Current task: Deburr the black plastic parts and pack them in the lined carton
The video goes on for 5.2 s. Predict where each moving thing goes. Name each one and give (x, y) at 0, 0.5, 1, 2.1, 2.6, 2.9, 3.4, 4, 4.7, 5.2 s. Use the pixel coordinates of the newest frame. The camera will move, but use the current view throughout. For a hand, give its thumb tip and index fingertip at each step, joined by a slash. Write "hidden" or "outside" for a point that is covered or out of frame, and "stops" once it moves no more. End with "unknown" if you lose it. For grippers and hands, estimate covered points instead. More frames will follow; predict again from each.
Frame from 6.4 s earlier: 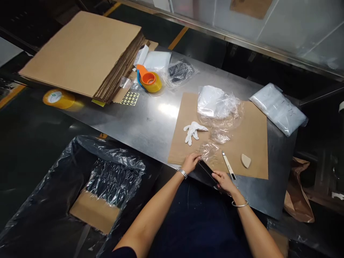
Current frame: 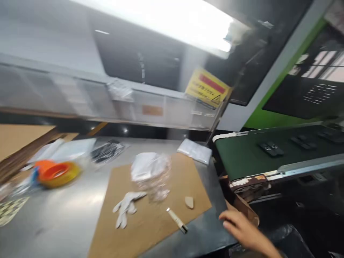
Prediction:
black plastic shell part: (268, 150) (276, 145) (241, 158) (151, 230) (142, 226) (142, 227) (142, 232) (147, 232) (146, 227) (142, 236)
beige wedge-shaped scraper: (189, 202) (189, 202) (189, 202) (189, 202) (189, 202) (189, 202) (194, 196) (159, 226) (150, 230) (151, 228)
right hand: (223, 234)/(219, 233) (277, 146)/(277, 150) (234, 174)/(236, 169) (165, 224)/(163, 229) (179, 210)/(181, 207) (181, 209)/(183, 207) (187, 198)/(189, 194) (162, 239)/(149, 225) (155, 235)/(144, 223) (156, 229)/(148, 218)

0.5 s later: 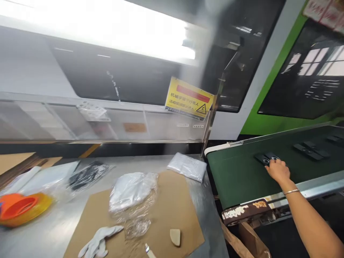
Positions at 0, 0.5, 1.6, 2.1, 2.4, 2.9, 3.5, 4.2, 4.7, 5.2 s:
black plastic shell part: (265, 160) (214, 189) outside outside outside outside outside outside outside outside
beige wedge-shaped scraper: (175, 237) (175, 237) (175, 237) (175, 237) (175, 237) (173, 235) outside outside outside outside
right hand: (267, 158)/(270, 163) (213, 207)/(217, 199) outside outside/(152, 257) outside/(158, 254) (162, 242)/(166, 233) outside outside outside outside

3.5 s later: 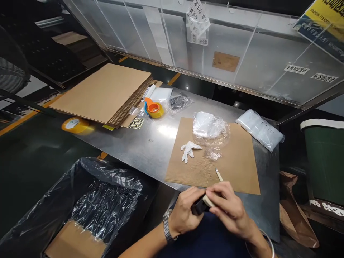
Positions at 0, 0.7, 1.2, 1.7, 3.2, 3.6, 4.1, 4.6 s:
black plastic shell part: (199, 206) (199, 200) (195, 206) (198, 203) (187, 211) (182, 201) (191, 193) (191, 212)
beige wedge-shaped scraper: (209, 201) (199, 196) (200, 195) (207, 183) (190, 239) (204, 209) (206, 179) (207, 176)
left hand: (205, 207)/(211, 198) (198, 176)/(214, 187) (195, 176)/(208, 185) (199, 174)/(208, 174) (192, 183)/(195, 190) (184, 177)/(189, 179) (201, 205)/(192, 175) (194, 185)/(211, 213)
right hand: (210, 217)/(201, 199) (204, 205)/(196, 191) (205, 201)/(199, 188) (210, 192)/(205, 180) (192, 251)/(178, 240) (207, 214)/(201, 204) (205, 183)/(204, 173) (209, 189)/(208, 180)

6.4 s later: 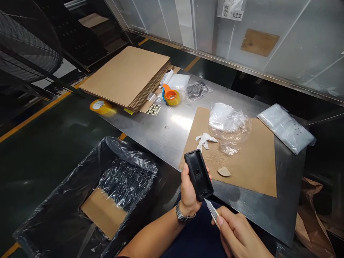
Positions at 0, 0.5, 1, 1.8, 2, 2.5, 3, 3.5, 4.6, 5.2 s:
black plastic shell part: (198, 175) (196, 175) (196, 173) (188, 174) (186, 175) (184, 177) (189, 175) (195, 174) (186, 175) (192, 173)
cream-handled utility knife: (216, 216) (210, 212) (210, 209) (214, 206) (211, 207) (207, 206) (210, 206) (215, 204) (219, 207) (213, 199)
left hand: (187, 163)/(205, 167) (184, 164)/(203, 165) (184, 164)/(203, 167) (173, 170)/(187, 157) (171, 173)/(184, 158) (168, 176)/(180, 159) (175, 171)/(192, 164) (184, 164)/(200, 166) (171, 172)/(185, 158) (179, 170)/(198, 168)
right hand: (216, 218)/(216, 234) (211, 216)/(212, 234) (211, 216)/(212, 232) (220, 217)/(215, 213) (219, 217)/(213, 205) (220, 219)/(209, 206) (222, 219)/(212, 203) (221, 215)/(215, 207) (213, 209)/(208, 211) (204, 198)/(206, 207)

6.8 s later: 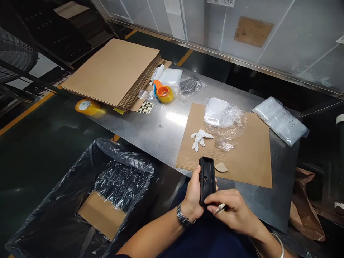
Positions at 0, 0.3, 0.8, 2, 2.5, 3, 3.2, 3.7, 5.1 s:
black plastic shell part: (207, 181) (207, 181) (208, 182) (194, 176) (194, 177) (195, 178) (197, 178) (201, 178) hidden
cream-handled utility knife: (220, 208) (219, 215) (225, 210) (222, 205) (222, 207) (223, 208) (223, 208) (227, 208) (237, 217)
left hand: (200, 166)/(214, 179) (201, 167)/(213, 179) (200, 167)/(213, 178) (184, 165)/(201, 167) (183, 167)/(201, 169) (186, 166)/(203, 170) (189, 164)/(205, 171) (193, 163)/(209, 173) unknown
right hand: (210, 207)/(204, 207) (210, 208)/(207, 213) (211, 208)/(214, 214) (231, 214)/(223, 197) (233, 218)/(224, 199) (235, 218)/(225, 199) (234, 217)/(225, 199) (232, 213)/(230, 209) (226, 202)/(224, 218)

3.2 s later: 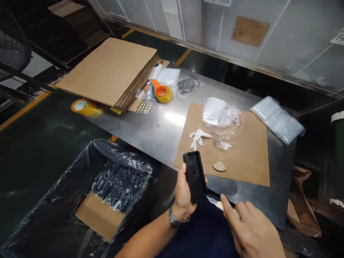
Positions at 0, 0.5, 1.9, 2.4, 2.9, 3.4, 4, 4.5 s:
black plastic shell part: (195, 176) (199, 176) hidden (198, 174) (201, 177) (208, 181) (212, 191) (213, 197)
cream-handled utility knife: (221, 206) (225, 205) (234, 214) (229, 193) (237, 168) (236, 165) stops
right hand: (232, 214)/(223, 197) (230, 210)/(228, 207) (224, 200)/(222, 216) (228, 186)/(223, 192) (238, 170)/(236, 168) (212, 200)/(209, 205) (228, 173)/(227, 160) (227, 172)/(226, 183)

